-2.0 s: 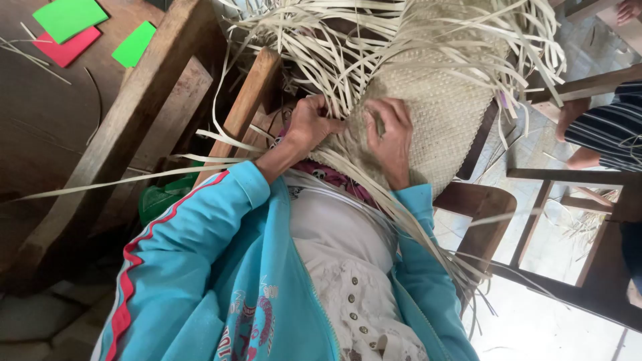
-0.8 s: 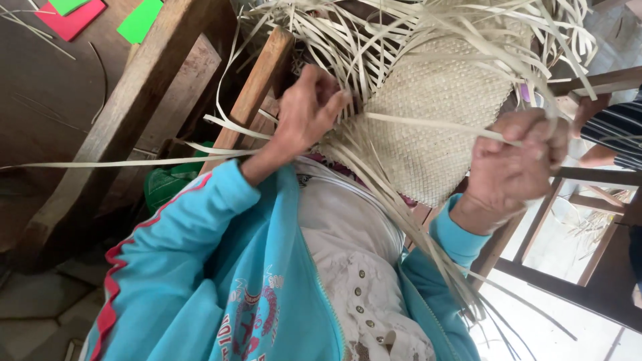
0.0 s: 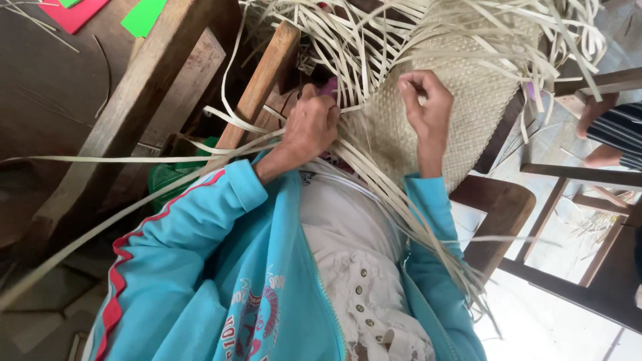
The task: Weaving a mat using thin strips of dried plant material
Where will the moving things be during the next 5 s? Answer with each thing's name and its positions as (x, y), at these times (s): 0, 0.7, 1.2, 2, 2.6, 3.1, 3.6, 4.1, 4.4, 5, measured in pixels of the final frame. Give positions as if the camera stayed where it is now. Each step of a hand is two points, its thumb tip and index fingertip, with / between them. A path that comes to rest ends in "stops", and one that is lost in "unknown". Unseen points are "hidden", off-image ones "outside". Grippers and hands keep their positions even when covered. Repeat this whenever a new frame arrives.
woven straw mat with loose strips: (446, 85) (444, 92) (450, 92) (434, 89) (433, 95) (439, 97) (437, 95) (437, 99) stops
left hand: (336, 112)/(327, 119) (313, 124)/(320, 122) (312, 129)/(317, 126) (326, 121)/(327, 117) (329, 121)/(334, 118) (342, 123)/(332, 128) (346, 126)/(346, 124) (346, 127)/(349, 126) (347, 128)/(350, 126) (342, 125)/(351, 126)
right hand: (403, 82)/(400, 78) (401, 73)/(396, 73) (401, 74)/(397, 75) (357, 98)/(352, 91) (346, 125)/(344, 125) (352, 132)/(349, 132) (355, 139)/(351, 140) (365, 143)/(363, 140) (361, 139)/(364, 138) (351, 130)/(346, 131)

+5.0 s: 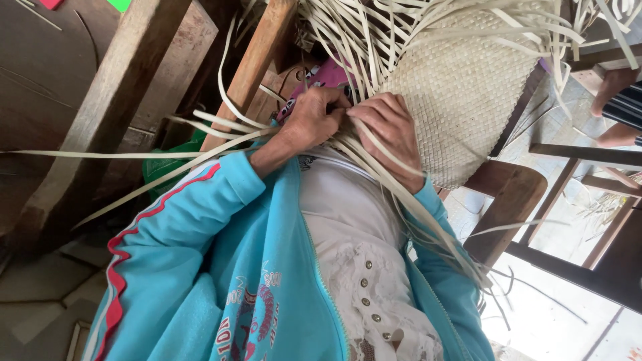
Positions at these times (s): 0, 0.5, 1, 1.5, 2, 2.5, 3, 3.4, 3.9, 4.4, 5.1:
woven straw mat with loose strips: (451, 80) (442, 58) (463, 56) (455, 69) (445, 56) (445, 63) (443, 43) (438, 35) (440, 45) (441, 43) (450, 46)
left hand: (343, 108)/(353, 109) (343, 117)/(354, 121) (352, 115)/(361, 115) (351, 108)/(354, 115) (351, 97)/(354, 101) (352, 98)/(353, 97) (352, 106)/(348, 102) (347, 103)/(346, 100) (341, 104)/(349, 98) (341, 102)/(347, 99) (355, 100)/(357, 94)
right hand: (353, 115)/(347, 115) (356, 119)/(355, 117) (368, 116)/(367, 120) (360, 126)/(357, 126) (371, 118)/(368, 117) (363, 113)/(364, 111) (362, 74)/(358, 80) (393, 41)/(377, 52) (356, 98)/(358, 98) (354, 77)/(359, 82) (376, 100)/(375, 99)

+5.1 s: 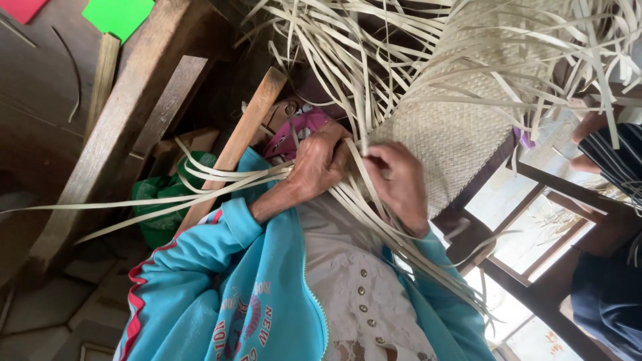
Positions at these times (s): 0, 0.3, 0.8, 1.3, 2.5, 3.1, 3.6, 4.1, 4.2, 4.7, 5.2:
woven straw mat with loose strips: (449, 118) (455, 118) (458, 115) (459, 113) (446, 118) (456, 119) (454, 117) (464, 132) (470, 146) (460, 133) (472, 138)
left hand: (347, 147)/(350, 140) (351, 151)/(358, 143) (353, 151)/(349, 145) (348, 143)/(357, 136) (361, 159)/(356, 150) (359, 149)/(363, 136) (354, 144)/(356, 135) (355, 150)/(358, 135) (354, 140)/(350, 141) (365, 139)/(359, 134) (363, 142)/(370, 130)
right hand: (367, 159)/(366, 156) (366, 167)/(362, 175) (382, 144)/(379, 137) (368, 155)/(370, 157) (428, 179)/(421, 174) (375, 129)/(379, 123) (375, 148)/(377, 136) (475, 308)/(436, 297) (620, 307)/(584, 316) (390, 123)/(388, 125) (397, 171)/(385, 139)

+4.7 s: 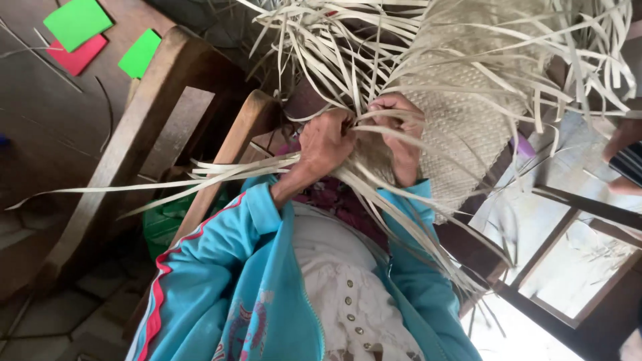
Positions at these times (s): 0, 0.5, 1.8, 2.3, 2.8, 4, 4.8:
woven straw mat with loose strips: (446, 112) (459, 115) (469, 120) (463, 118) (460, 121) (462, 119) (447, 117)
left hand: (355, 133)/(350, 130) (354, 137)/(359, 124) (369, 144)/(367, 137) (310, 173)/(295, 178) (173, 155)/(181, 185) (340, 136)/(338, 138) (340, 136)/(348, 135)
right hand: (370, 104)/(370, 108) (375, 142)/(365, 117) (388, 124)/(382, 130) (402, 108)/(383, 112) (402, 114)/(391, 111) (371, 130)/(367, 130) (355, 156)/(351, 156)

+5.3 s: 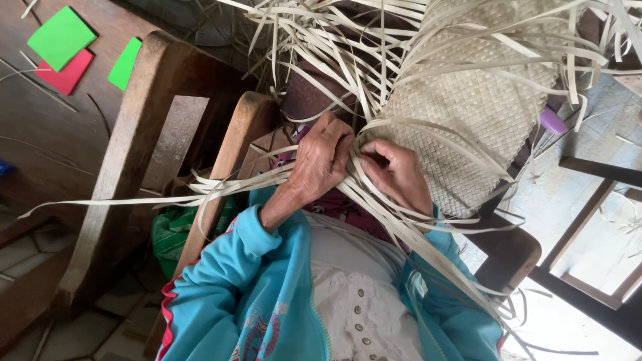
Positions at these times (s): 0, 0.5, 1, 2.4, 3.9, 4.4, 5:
woven straw mat with loose strips: (456, 105) (454, 102) (461, 99) (463, 93) (462, 101) stops
left hand: (350, 137)/(350, 139) (356, 145)/(352, 143) (349, 141)/(347, 139) (356, 150)/(365, 141) (363, 161)/(362, 144) (366, 138)/(366, 132) (363, 135)/(363, 129)
right hand: (354, 164)/(354, 160) (365, 137)/(361, 140) (373, 129)/(366, 122) (377, 140)/(370, 145) (380, 128)/(373, 137) (375, 128)/(374, 115) (379, 151)/(378, 141)

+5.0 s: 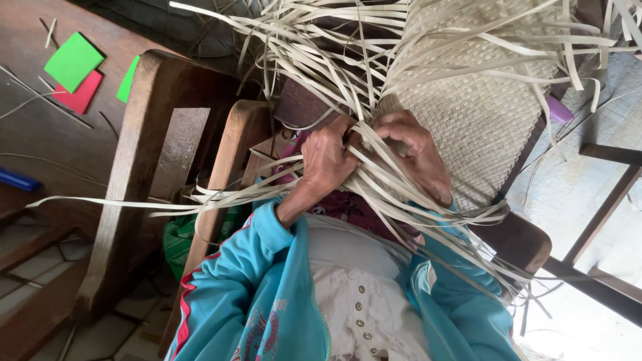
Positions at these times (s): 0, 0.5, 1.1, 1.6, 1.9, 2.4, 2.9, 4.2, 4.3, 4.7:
woven straw mat with loose strips: (456, 102) (451, 107) (462, 100) (460, 100) (457, 104) (453, 121) (452, 117) (458, 109) (456, 108) (451, 105)
left hand: (356, 140)/(357, 134) (349, 147)/(351, 140) (358, 133)/(353, 125) (362, 125)/(346, 126) (360, 136)/(343, 124) (378, 190)/(375, 179) (203, 154)/(205, 156) (331, 145)/(331, 148) (332, 144)/(333, 146) (331, 145)/(334, 142)
right hand: (371, 156)/(370, 145) (571, 235)/(573, 249) (365, 143)/(374, 141) (428, 141)/(431, 134) (387, 159)/(381, 144) (438, 191)/(432, 198) (369, 125)/(368, 113) (365, 127)/(359, 124) (362, 133)/(354, 128) (349, 147)/(345, 147)

